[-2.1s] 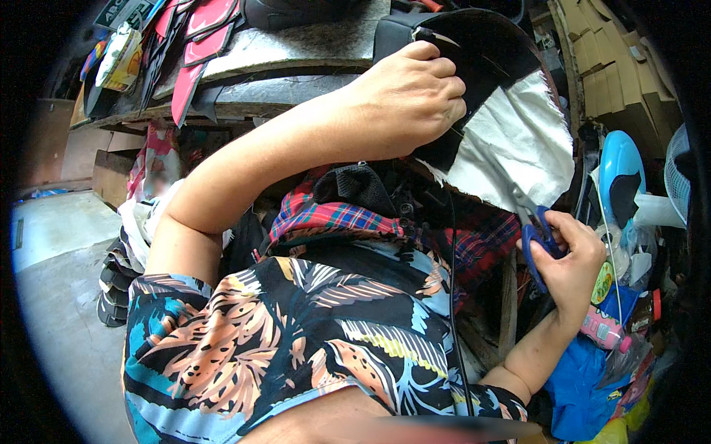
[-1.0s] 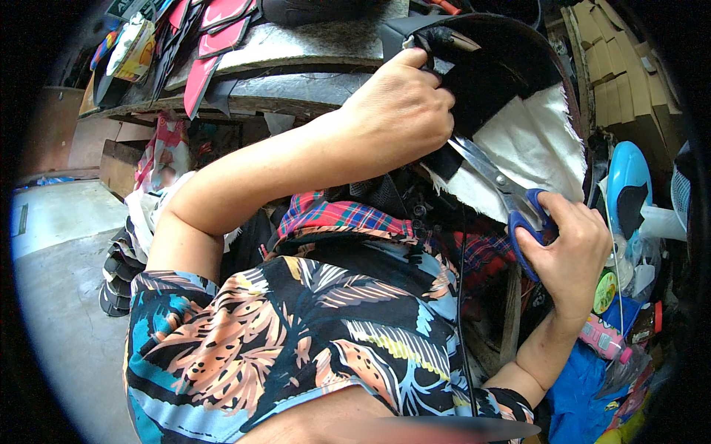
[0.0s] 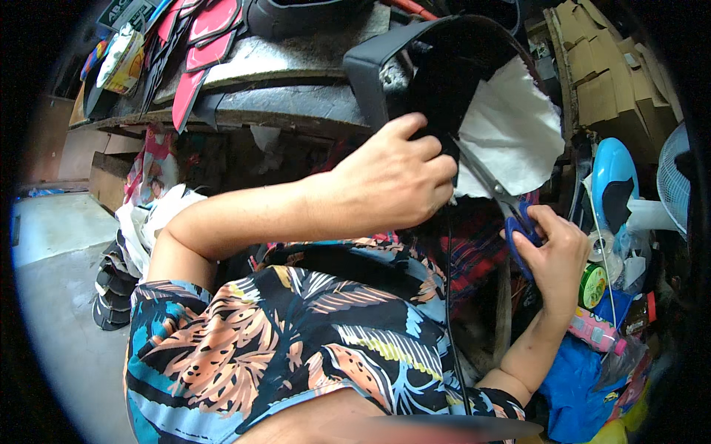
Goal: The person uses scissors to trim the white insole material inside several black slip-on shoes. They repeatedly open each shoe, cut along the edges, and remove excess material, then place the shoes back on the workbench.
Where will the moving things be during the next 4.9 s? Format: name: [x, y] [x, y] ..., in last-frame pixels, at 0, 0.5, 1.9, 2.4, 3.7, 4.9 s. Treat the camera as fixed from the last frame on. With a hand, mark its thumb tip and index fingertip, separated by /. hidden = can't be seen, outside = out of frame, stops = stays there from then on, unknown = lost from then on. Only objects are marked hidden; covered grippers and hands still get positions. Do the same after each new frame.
blue-handled scissors: [505, 200] [544, 166] [538, 131] [523, 132] [557, 45] [568, 97]
black loafer upper with buckle and white lining: [461, 102] [465, 94] [478, 107] [474, 105] outside outside
black loafer upper with buckle and white lining: [306, 16] [306, 16] [306, 16] [306, 16] [306, 16] [287, 2]
left hand: [422, 201]/[429, 189] [426, 177]/[460, 151] [474, 50]/[468, 48] [490, 43]/[483, 37] outside [393, 98]/[379, 65]
right hand: [513, 235]/[531, 218] [546, 210]/[565, 193] [551, 175]/[572, 158] [538, 174]/[559, 159] [524, 64]/[540, 59] [548, 131]/[562, 121]

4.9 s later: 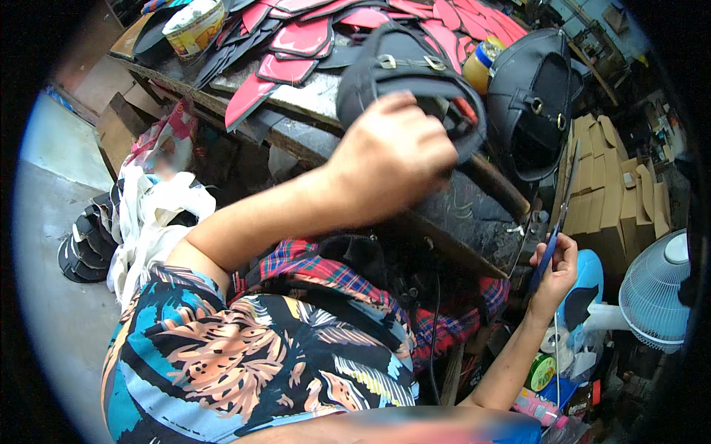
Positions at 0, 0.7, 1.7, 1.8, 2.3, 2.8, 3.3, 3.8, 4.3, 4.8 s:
blue-handled scissors: [560, 218] [509, 255] [526, 240] [524, 236] [530, 222] [506, 201] [468, 177] [479, 201] [482, 204] [526, 174]
black loafer upper with buckle and white lining: [409, 89] [434, 175] [434, 178] [433, 178] [437, 177] [432, 183] [439, 186] stops
left hand: [434, 190]/[437, 163] [441, 247]/[446, 203] [437, 249]/[440, 210] [437, 249]/[440, 210] [441, 250]/[456, 208] [374, 159]/[399, 131] [394, 156]/[395, 148] [386, 178]/[388, 169] [381, 183]/[383, 174] [381, 222]/[400, 191]
right hand: [535, 242]/[548, 236] [501, 284]/[521, 271] [528, 267]/[546, 259] [526, 262]/[544, 255] [537, 254]/[552, 242] [535, 246]/[549, 212] [520, 214]/[522, 177] [532, 232]/[533, 196] [535, 234]/[533, 195] [559, 222]/[568, 180]

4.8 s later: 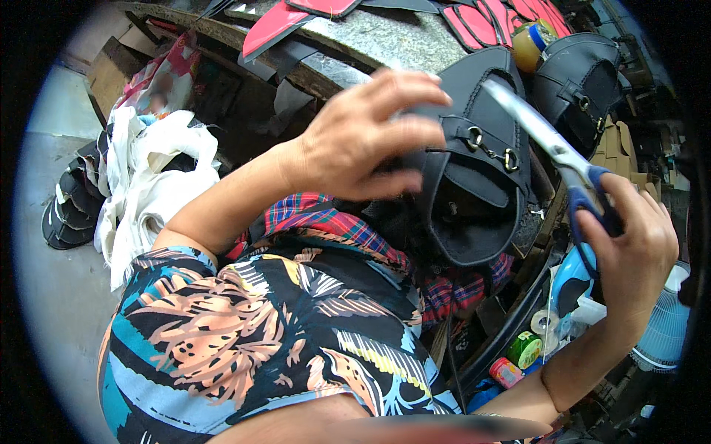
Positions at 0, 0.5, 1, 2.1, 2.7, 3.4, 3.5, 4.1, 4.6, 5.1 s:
blue-handled scissors: [568, 161] [667, 276] [535, 202] [519, 216] [535, 229] [529, 231] [538, 224] [504, 173] [489, 165] [480, 165]
black loafer upper with buckle and white lining: [472, 153] [502, 47] [452, 141] [433, 147] [432, 142] [449, 143] [444, 143] [482, 128] [477, 129] [476, 130]
left hand: [408, 179]/[440, 149] [478, 12]/outside [487, 72]/[501, 32] [469, 143]/[477, 139] [470, 154]/[477, 148] [481, 95]/[486, 75] [443, 56]/[441, 22] [417, 83]/[447, 45] [398, 99]/[406, 89] [402, 100]/[408, 91]
right hand: [589, 218]/[608, 181] [646, 272]/[674, 262] [540, 236]/[560, 220] [528, 258]/[550, 240] [539, 267]/[559, 250] [536, 268]/[556, 250] [541, 267]/[561, 246] [513, 213]/[534, 194] [500, 203]/[520, 184] [492, 204]/[512, 180]

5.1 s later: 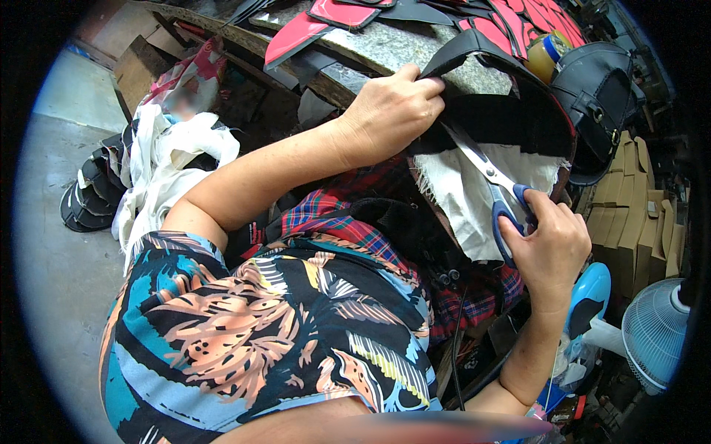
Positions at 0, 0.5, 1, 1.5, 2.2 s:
blue-handled scissors: [497, 180] [494, 186] [572, 211] [600, 234] [627, 193]
black loafer upper with buckle and white lining: [493, 144] [493, 145] [478, 164] [612, 145] [585, 121]
left hand: [422, 113]/[427, 104] [424, 109]/[429, 102] [372, 195]/[428, 158] [580, 116]/[581, 98] [582, 87]/[572, 72]
right hand: [507, 219]/[528, 195] [504, 227]/[524, 210] [559, 229]/[566, 219] [596, 241]/[586, 220] [601, 186]/[611, 194]

